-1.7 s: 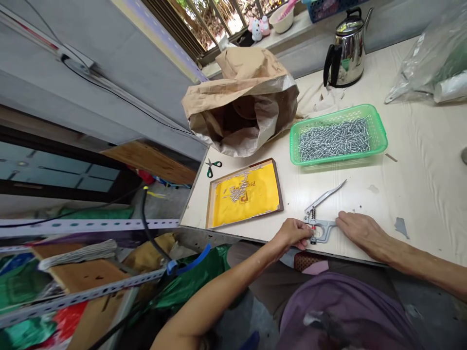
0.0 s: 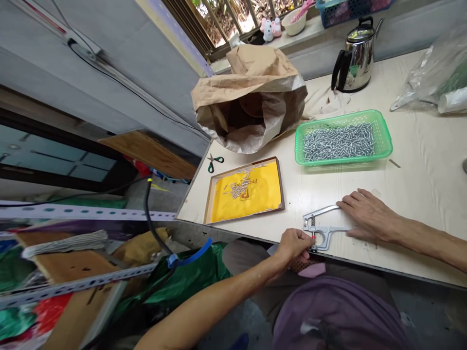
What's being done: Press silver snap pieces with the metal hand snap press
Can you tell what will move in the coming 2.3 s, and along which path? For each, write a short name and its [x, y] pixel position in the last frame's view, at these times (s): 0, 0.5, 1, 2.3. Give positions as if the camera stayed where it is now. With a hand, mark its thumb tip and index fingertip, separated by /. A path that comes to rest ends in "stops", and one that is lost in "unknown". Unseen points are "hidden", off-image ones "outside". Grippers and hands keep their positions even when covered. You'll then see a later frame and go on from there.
metal hand snap press: [321, 227] [328, 219] [324, 212] [309, 215]
left hand: [316, 239]/[312, 246] [334, 227]/[330, 199] [323, 218]/[321, 212] [300, 222]/[298, 227]
right hand: [346, 227]/[340, 208] [340, 223]/[336, 206] [331, 212]/[331, 213] [325, 215]/[323, 221]

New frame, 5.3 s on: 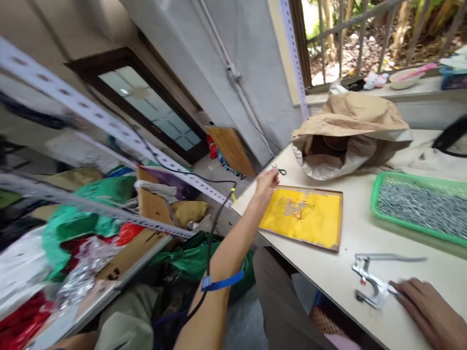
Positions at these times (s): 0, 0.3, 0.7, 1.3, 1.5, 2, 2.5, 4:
small silver snap piece: hidden [354, 266] [361, 282] [356, 284] [356, 284] [360, 287] [365, 289] [359, 290]
left hand: [285, 172]/[285, 176] [354, 263]/[346, 260] [366, 282]/[357, 283] [360, 285]/[355, 287] [361, 285]/[355, 288] [367, 323]/[380, 322] [364, 293]/[365, 295] [360, 288]/[355, 284]

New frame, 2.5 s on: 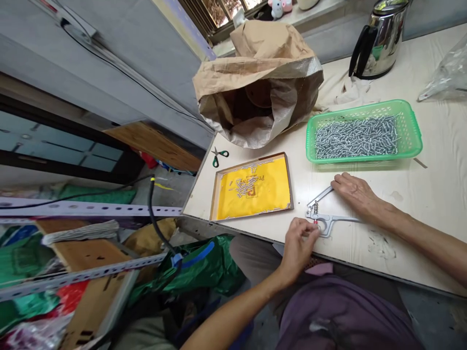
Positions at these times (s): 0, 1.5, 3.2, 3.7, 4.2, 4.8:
left hand: [318, 231]/[319, 232] [316, 228]/[313, 227] [350, 235]/[355, 232] [245, 193]/[248, 193] [237, 196]/[238, 197] [309, 221]/[309, 223]
right hand: [340, 187]/[337, 195] [342, 221]/[340, 203] [309, 214]/[309, 225] unknown

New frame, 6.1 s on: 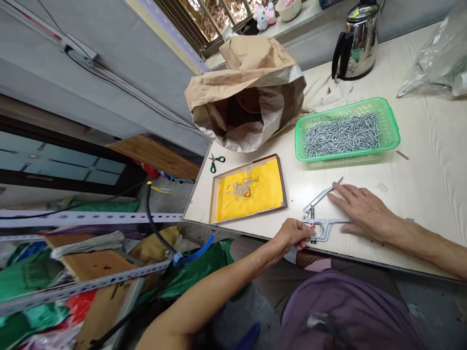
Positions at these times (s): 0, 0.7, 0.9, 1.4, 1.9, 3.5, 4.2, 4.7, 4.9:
metal hand snap press: [321, 219] [327, 216] [334, 214] [331, 205] [318, 214] hidden [323, 217] stops
left hand: [319, 233]/[311, 238] [329, 229]/[324, 213] [335, 223]/[337, 202] [329, 211]/[329, 197] [308, 219]/[306, 224] [246, 179]/[249, 182] [314, 227]/[309, 226] [319, 227]/[312, 230] [317, 227]/[313, 232]
right hand: [340, 221]/[331, 200] [340, 216]/[336, 206] [343, 219]/[336, 202] [340, 209]/[335, 193] [339, 209]/[332, 215] unknown

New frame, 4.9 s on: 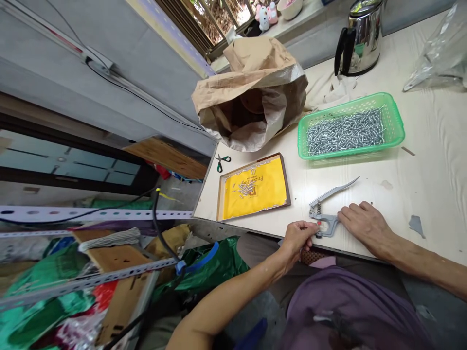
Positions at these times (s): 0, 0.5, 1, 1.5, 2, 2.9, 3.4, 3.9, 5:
metal hand snap press: [325, 216] [325, 215] [327, 216] [335, 212] [338, 203] [323, 209] stops
left hand: [320, 225]/[316, 229] [323, 229]/[319, 231] [327, 228]/[321, 231] [339, 223]/[333, 204] [337, 207]/[336, 206] [307, 222]/[307, 226] [249, 160]/[253, 162] [264, 164]/[268, 161] [297, 215]/[303, 218]
right hand: [347, 212]/[343, 220] [346, 213]/[342, 220] [344, 216]/[332, 190] [344, 214]/[339, 200] [344, 202]/[348, 205] [341, 204]/[343, 213] [341, 204]/[344, 211] [347, 205]/[339, 207] [348, 203]/[344, 211]

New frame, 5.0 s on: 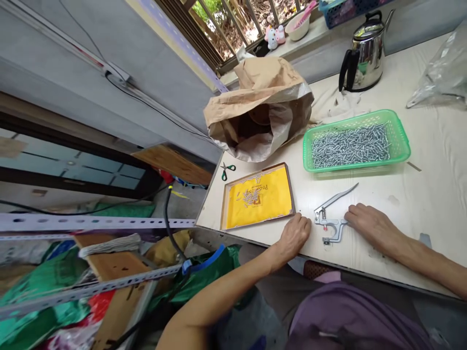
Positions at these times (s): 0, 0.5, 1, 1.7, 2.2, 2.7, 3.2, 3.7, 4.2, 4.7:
left hand: [301, 227]/[307, 230] [326, 228]/[321, 233] [326, 232]/[324, 236] [323, 231]/[323, 235] [335, 260]/[345, 254] [321, 229]/[322, 235] [325, 232]/[325, 238] [325, 232]/[325, 240] [327, 232]/[324, 241] [337, 232]/[331, 217]
right hand: [354, 216]/[350, 225] [354, 217]/[350, 225] [355, 217]/[350, 225] [350, 218]/[351, 222] [340, 188]/[342, 197] [340, 190]/[339, 195] [343, 220]/[331, 190] [349, 225]/[334, 191] [350, 224]/[340, 199] [352, 222]/[346, 208]

